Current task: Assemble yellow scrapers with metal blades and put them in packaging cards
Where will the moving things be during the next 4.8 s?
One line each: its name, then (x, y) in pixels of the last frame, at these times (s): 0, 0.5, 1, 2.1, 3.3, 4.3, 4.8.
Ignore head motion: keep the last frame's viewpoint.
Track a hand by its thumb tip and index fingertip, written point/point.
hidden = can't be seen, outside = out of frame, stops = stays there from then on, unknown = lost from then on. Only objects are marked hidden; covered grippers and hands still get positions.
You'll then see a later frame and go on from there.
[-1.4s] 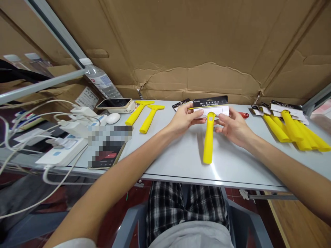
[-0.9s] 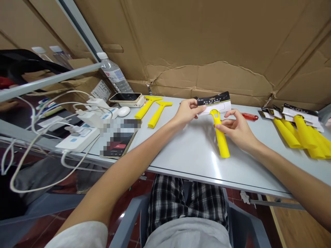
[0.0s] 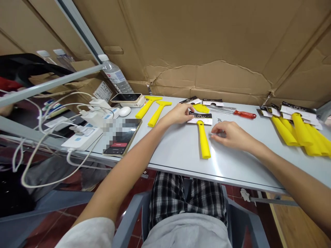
yellow scraper in packaging card: (202, 134) (202, 134) (202, 134) (203, 140) (300, 129) (297, 127) (290, 120)
left hand: (192, 117)/(193, 114) (190, 132)/(191, 123) (186, 141)/(188, 130) (184, 142)/(184, 131) (180, 138)/(178, 132) (180, 139)/(179, 132) (179, 128)/(177, 124)
right hand: (212, 136)/(212, 135) (212, 133)/(209, 129) (211, 142)/(209, 129) (196, 129)/(198, 124) (290, 115)/(290, 111) (274, 106)/(273, 107) (222, 122)/(221, 121)

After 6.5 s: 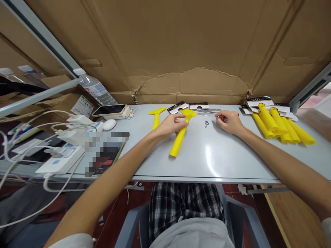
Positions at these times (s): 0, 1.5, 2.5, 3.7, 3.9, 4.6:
yellow scraper handle: (180, 135) (180, 139) (178, 138) (180, 142) stops
metal scraper blade: (208, 115) (202, 112) (211, 119) (199, 119) (198, 121) (198, 122)
left hand: (190, 125)/(187, 118) (195, 127)/(193, 125) (194, 127)/(193, 124) (198, 132)/(196, 128) (197, 131)/(196, 127) (200, 134)/(197, 130)
right hand: (218, 119)/(216, 119) (208, 116)/(208, 114) (217, 123)/(217, 120) (202, 130)/(203, 127) (202, 131)/(203, 128) (201, 133)/(203, 130)

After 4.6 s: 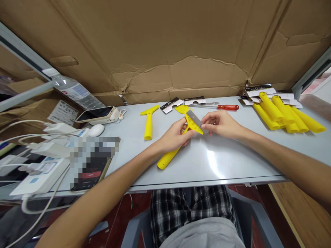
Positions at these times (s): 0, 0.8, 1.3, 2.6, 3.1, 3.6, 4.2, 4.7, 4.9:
yellow scraper handle: (176, 146) (176, 146) (176, 146) (179, 147) (178, 154) (184, 152) (200, 150) (201, 147) (201, 148)
metal scraper blade: (195, 118) (195, 117) (195, 116) (194, 115) (189, 123) (189, 121) (194, 121) stops
left hand: (198, 132)/(195, 128) (198, 134)/(196, 129) (198, 133)/(195, 129) (199, 130)/(196, 126) (192, 122)/(187, 133) (191, 121)/(188, 128) (191, 121)/(191, 125) (186, 121)/(182, 112) (186, 121)/(182, 113)
right hand: (199, 130)/(201, 126) (200, 127)/(201, 126) (202, 128)/(200, 121) (200, 127)/(200, 119) (196, 131)/(194, 125) (201, 128)/(198, 119) (203, 121)/(204, 112) stops

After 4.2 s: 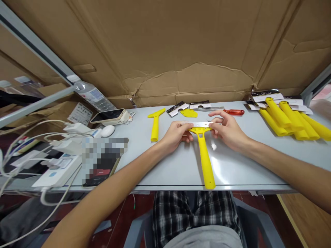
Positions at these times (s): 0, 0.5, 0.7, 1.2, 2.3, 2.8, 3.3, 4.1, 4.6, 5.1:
yellow scraper handle: (204, 154) (206, 150) (205, 151) (205, 149) (203, 150) (218, 131) (218, 132) (213, 139) stops
metal scraper blade: (199, 125) (199, 122) (199, 123) (199, 122) (199, 122) (212, 106) (213, 108) (206, 114) stops
yellow plastic cover plate: (189, 114) (189, 114) (189, 114) (189, 114) (189, 114) (189, 114) (189, 114) (188, 120) (188, 123) (179, 117)
left hand: (196, 125)/(196, 128) (191, 124)/(188, 115) (191, 125)/(187, 116) (191, 123)/(187, 118) (193, 122)/(186, 116) (192, 124)/(187, 117) (189, 128)/(191, 127) (190, 125)/(192, 121) (185, 125)/(193, 122) (172, 121)/(186, 108)
right hand: (208, 125)/(209, 116) (209, 122)/(211, 117) (208, 124)/(211, 118) (206, 123)/(212, 121) (207, 124)/(210, 121) (223, 109)/(220, 106) (223, 110)/(221, 106) (216, 116)/(215, 112) (215, 116)/(214, 112) (213, 118)/(212, 114)

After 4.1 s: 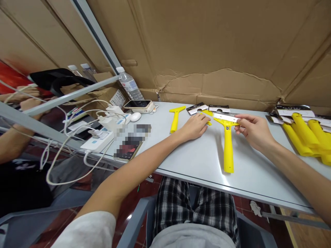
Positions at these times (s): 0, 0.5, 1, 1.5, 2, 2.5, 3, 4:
yellow plastic cover plate: (206, 121) (206, 124) (199, 117) (195, 117) (205, 114) (214, 114) (219, 124) (224, 127)
left hand: (207, 126)/(209, 123) (202, 124)/(211, 123) (192, 118)/(207, 109) (192, 114)/(204, 106) (197, 111)/(199, 109) (207, 112)/(203, 111) (214, 121)/(210, 121) (215, 123)/(211, 123)
right hand: (236, 121)/(234, 118) (235, 122)/(234, 118) (232, 123)/(232, 119) (231, 124)/(231, 121) (231, 123)/(231, 120) (230, 124)/(229, 120) stops

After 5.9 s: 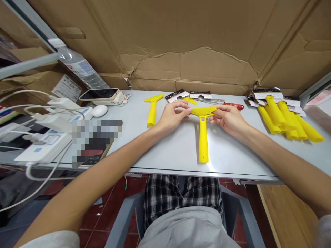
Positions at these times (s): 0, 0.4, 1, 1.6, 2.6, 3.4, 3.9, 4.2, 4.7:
yellow plastic cover plate: (203, 111) (204, 111) (199, 119) (192, 133) (194, 134) (182, 104) (190, 104) (198, 110) (204, 114)
left hand: (195, 109)/(190, 112) (195, 113)/(194, 110) (190, 110)/(191, 108) (193, 111)/(193, 107) (194, 128)/(195, 122) (185, 105)/(183, 104) (185, 99)/(183, 97) (190, 105)/(189, 107) (193, 114)/(192, 114)
right hand: (211, 112)/(209, 110) (211, 110)/(210, 110) (210, 112)/(208, 110) (209, 114)/(208, 112) (215, 108)/(215, 107) (212, 112)/(212, 110) (209, 115)/(209, 113) stops

